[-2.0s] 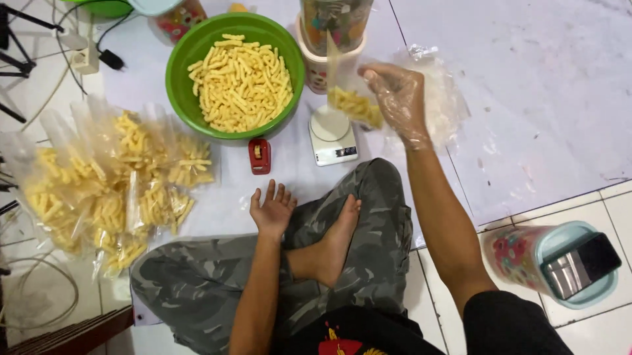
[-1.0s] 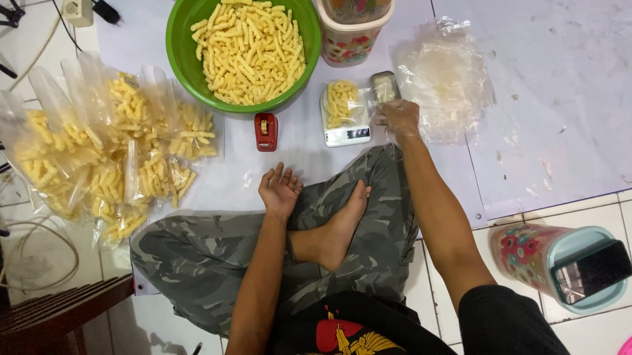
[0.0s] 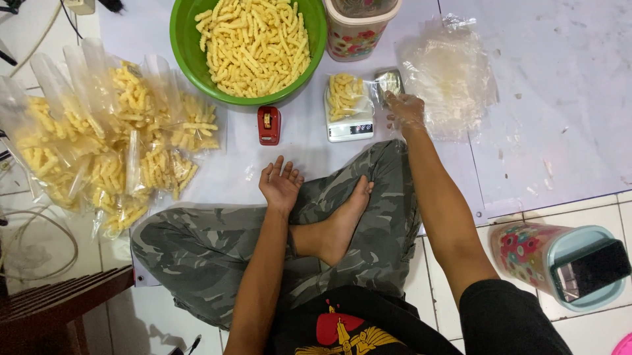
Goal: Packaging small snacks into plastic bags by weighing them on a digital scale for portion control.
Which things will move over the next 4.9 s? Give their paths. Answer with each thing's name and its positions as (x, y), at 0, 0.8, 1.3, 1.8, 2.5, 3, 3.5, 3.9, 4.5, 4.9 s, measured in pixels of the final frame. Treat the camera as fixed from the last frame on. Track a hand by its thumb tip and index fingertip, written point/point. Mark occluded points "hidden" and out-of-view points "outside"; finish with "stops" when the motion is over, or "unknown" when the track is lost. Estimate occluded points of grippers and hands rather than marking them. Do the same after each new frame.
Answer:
clear plastic bag of yellow snack sticks: (351, 96) (349, 92) (320, 132) (306, 153) (283, 157) (281, 179) (326, 125) (348, 85) (354, 92) (354, 92)
left hand: (270, 163)/(280, 157) (271, 162)/(281, 156) (299, 136)/(331, 137) (290, 146)/(309, 128) (272, 151)/(283, 132) (267, 184)/(276, 152) (305, 137)/(301, 124) (266, 161)/(274, 153) stops
right hand: (388, 93)/(401, 97) (380, 86)/(383, 83) (341, 117)/(337, 113) (335, 142)/(316, 125) (306, 139)/(297, 126) (270, 60)/(285, 12) (354, 101)/(349, 90) (371, 69)/(363, 60) (390, 96)/(409, 100) (395, 96)/(405, 106)

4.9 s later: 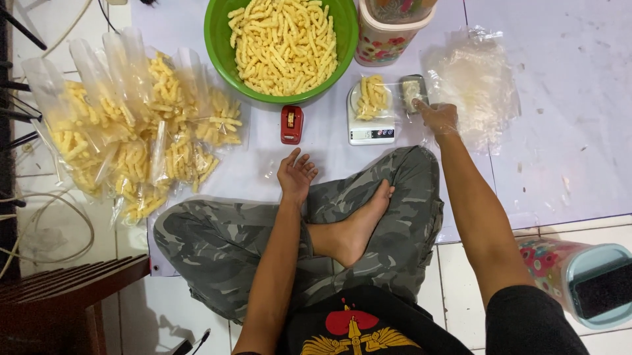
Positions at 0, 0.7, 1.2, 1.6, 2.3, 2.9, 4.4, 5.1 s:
clear plastic bag of yellow snack sticks: (377, 97) (398, 104) (359, 145) (322, 153) (330, 169) (389, 195) (312, 158) (309, 161)
left hand: (290, 155)/(297, 149) (325, 155)/(325, 144) (347, 152)/(343, 129) (322, 176)/(320, 150) (326, 193)/(325, 167) (331, 213)/(333, 163) (304, 153)/(283, 127) (294, 153)/(274, 121)
right hand: (416, 103)/(425, 114) (418, 83)/(408, 77) (425, 108)/(421, 106) (428, 153)/(439, 129) (462, 175)/(438, 169) (447, 166)/(426, 171) (320, 152)/(317, 150) (317, 151)/(315, 148)

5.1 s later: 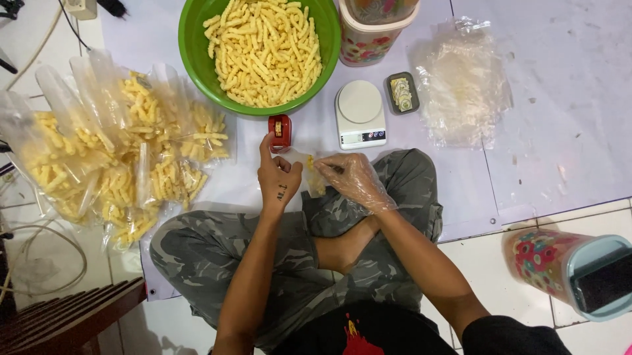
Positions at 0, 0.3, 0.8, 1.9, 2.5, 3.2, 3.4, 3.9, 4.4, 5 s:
clear plastic bag of yellow snack sticks: (310, 172) (315, 162) (318, 156) (319, 154) (319, 155) (312, 162) (310, 164) (312, 166) (307, 180) (336, 171)
small silica gel sachet: hidden hidden hidden hidden hidden (366, 119) (322, 158) hidden hidden hidden
left hand: (295, 166)/(271, 134) (297, 165)/(286, 129) (301, 158)/(294, 132) (296, 158)/(289, 134) (298, 160)/(290, 136) (293, 160)/(286, 138) (293, 162)/(287, 139) (296, 163)/(292, 139) (286, 164)/(277, 139) (319, 176)/(313, 139)
right hand: (320, 166)/(317, 162) (342, 155)/(338, 155) (404, 91)/(401, 87) (411, 83)/(406, 73) (413, 88)/(418, 87) (371, 122)/(369, 115) (330, 158)/(330, 155) (345, 153)/(343, 145) (324, 164)/(327, 160) (380, 152)/(377, 153)

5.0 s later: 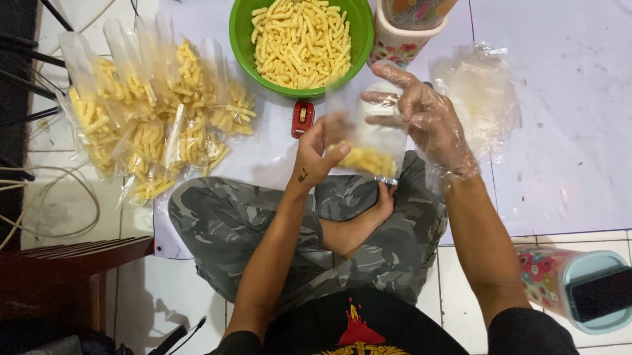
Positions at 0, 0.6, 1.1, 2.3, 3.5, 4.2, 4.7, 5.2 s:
clear plastic bag of yellow snack sticks: (364, 141) (353, 131) (351, 143) (352, 142) (356, 145) (356, 141) (358, 142) (352, 137)
left hand: (346, 150)/(345, 117) (305, 122)/(328, 116) (315, 123)/(334, 126) (324, 126)/(331, 117) (318, 129)/(328, 122) (323, 137)/(333, 125) (320, 134)/(329, 125) (315, 136)/(323, 124)
right hand: (410, 119)/(407, 119) (401, 108)/(384, 114) (398, 110)/(382, 119) (387, 122)/(385, 117) (391, 125)/(389, 117) (386, 126)/(393, 112) (392, 113)/(391, 109) (386, 126)/(386, 120)

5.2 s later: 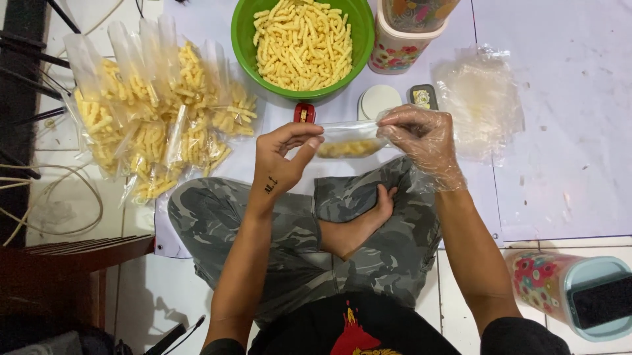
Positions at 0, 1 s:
right hand: (383, 130)/(384, 124) (380, 123)/(373, 117)

